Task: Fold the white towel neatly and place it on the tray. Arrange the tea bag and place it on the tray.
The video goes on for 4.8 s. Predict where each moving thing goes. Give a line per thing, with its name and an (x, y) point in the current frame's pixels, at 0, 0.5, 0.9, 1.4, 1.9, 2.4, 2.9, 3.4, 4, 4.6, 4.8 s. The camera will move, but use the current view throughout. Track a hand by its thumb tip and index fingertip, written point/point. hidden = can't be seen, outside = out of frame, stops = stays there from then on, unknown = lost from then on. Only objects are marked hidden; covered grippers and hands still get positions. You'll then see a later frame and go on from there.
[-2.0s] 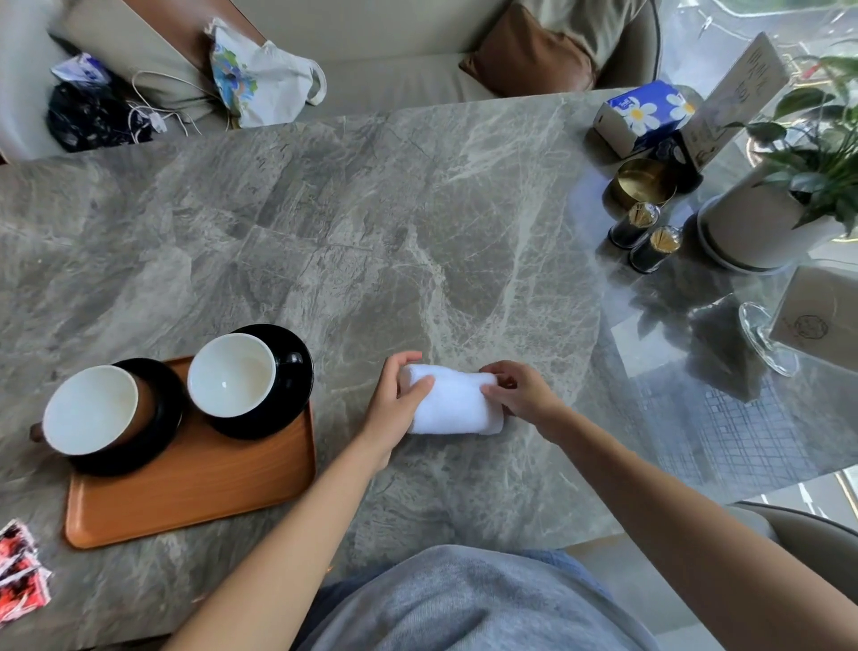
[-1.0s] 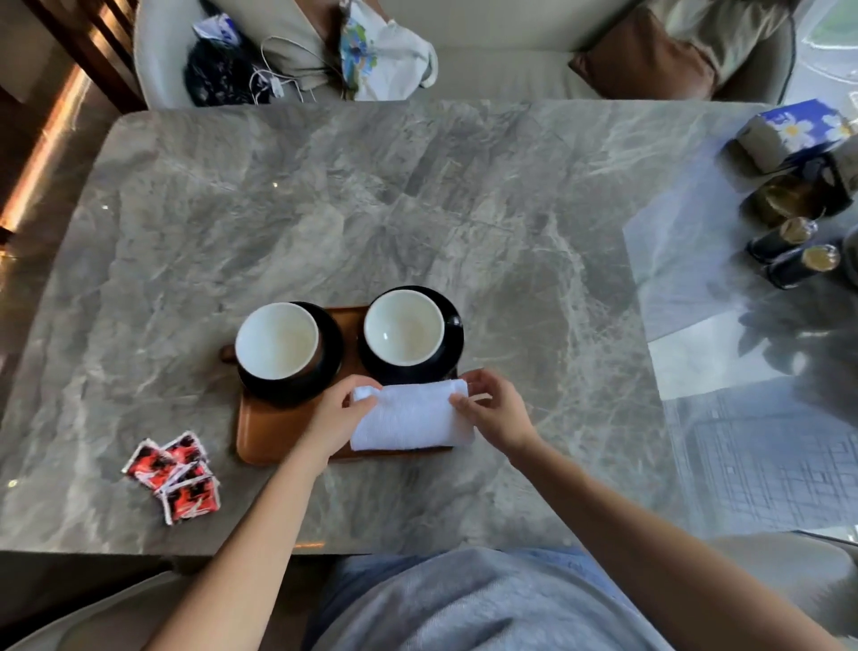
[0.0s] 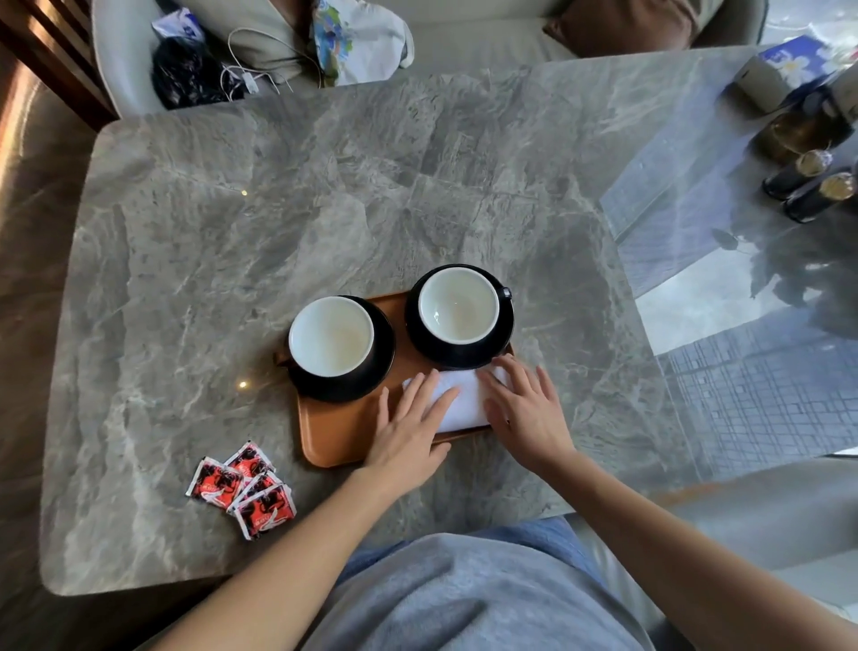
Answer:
bunch of red tea bag packets: (244, 489) (244, 489) (244, 489) (256, 482) (259, 484) (244, 485) (264, 481) (270, 514) (216, 535) (256, 519) (248, 530)
left hand: (446, 439)/(453, 384) (454, 442)/(451, 382) (427, 444)/(420, 383) (261, 496)/(232, 459) (232, 495)/(200, 488) (189, 497)/(196, 497) (224, 483)/(250, 476) (266, 516)/(272, 496) (188, 524)/(196, 499) (253, 524)/(257, 495) (247, 530)/(234, 497)
right hand: (491, 401)/(485, 371) (497, 407)/(504, 362) (479, 414)/(482, 370) (325, 488)/(297, 450) (276, 507)/(262, 472) (274, 486)/(274, 475) (258, 470)/(239, 456) (234, 507)/(229, 502) (267, 471)/(255, 468) (232, 464)/(226, 441) (266, 470)/(249, 432)

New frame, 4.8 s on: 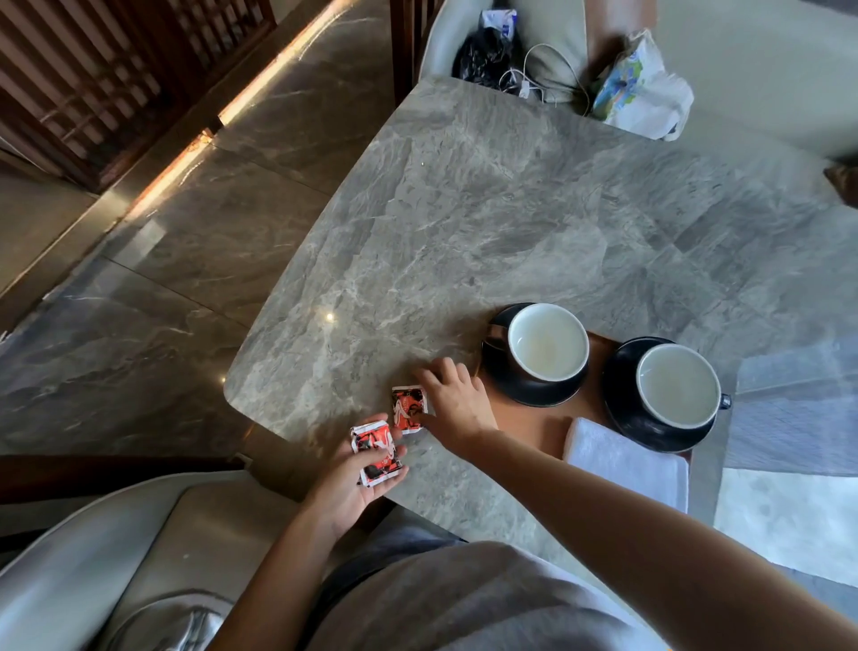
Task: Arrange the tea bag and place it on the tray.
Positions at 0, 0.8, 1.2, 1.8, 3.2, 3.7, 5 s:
bunch of red tea bag packets: (375, 451) (429, 438) (447, 429) (474, 434) (506, 414) (499, 429) (505, 427)
left hand: (391, 453)/(392, 419) (411, 397)/(449, 413) (446, 420)/(464, 411) (482, 424)/(498, 422) (500, 418)/(506, 405) (488, 438)/(512, 402) (484, 435)/(511, 403)
right hand: (417, 413)/(420, 373) (434, 414)/(403, 402) (434, 462)/(430, 372) (459, 457)/(466, 371) (509, 421)/(525, 407) (522, 432)/(520, 423) (542, 404)/(505, 418)

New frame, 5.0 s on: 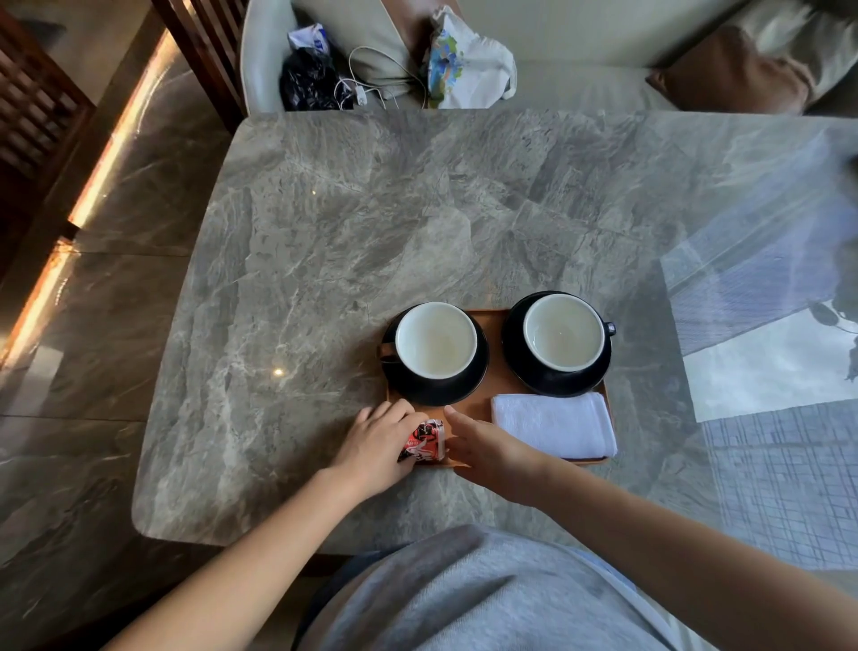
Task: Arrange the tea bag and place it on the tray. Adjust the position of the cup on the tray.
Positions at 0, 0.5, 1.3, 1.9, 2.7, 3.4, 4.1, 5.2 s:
left hand: (414, 452)/(429, 410) (413, 452)/(428, 411) (411, 407)/(404, 386) (421, 365)/(405, 354) (404, 315)/(412, 321) (401, 317)/(409, 323) (400, 316)/(410, 328) (534, 316)/(550, 308)
right hand: (444, 406)/(422, 431) (440, 408)/(425, 431) (472, 386)/(479, 356) (451, 303)/(415, 295) (456, 357)/(465, 334) (456, 354)/(464, 332) (455, 353)/(465, 329) (582, 364)/(589, 342)

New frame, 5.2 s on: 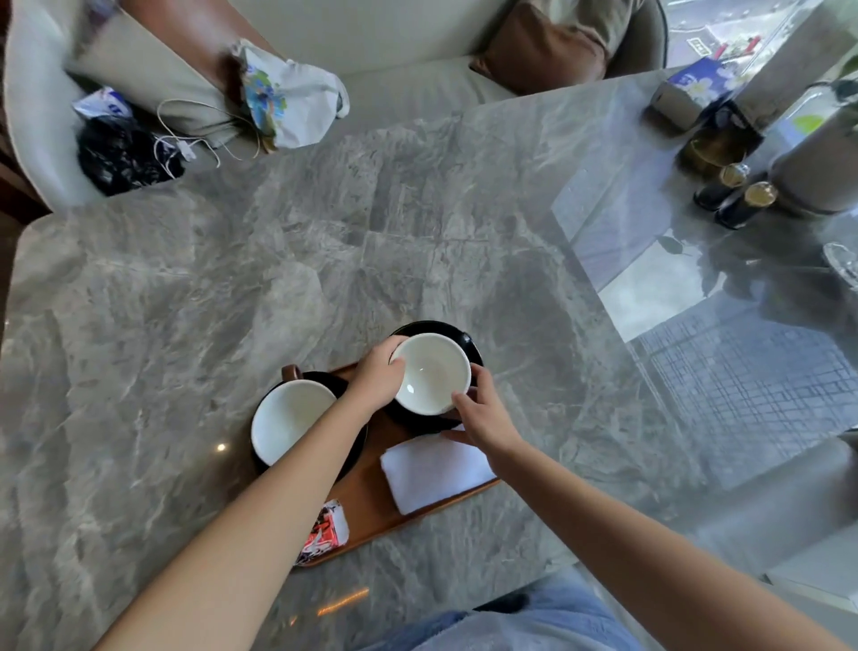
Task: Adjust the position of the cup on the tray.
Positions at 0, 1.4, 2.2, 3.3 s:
folded white towel: (437, 468) (437, 468) (452, 461) (422, 479)
left hand: (398, 358)/(413, 341) (419, 385)/(399, 370) (436, 494)/(430, 453) (406, 513)/(393, 453)
right hand: (453, 394)/(455, 367) (460, 351)/(446, 334) (487, 461)/(480, 443) (464, 482)/(440, 463)

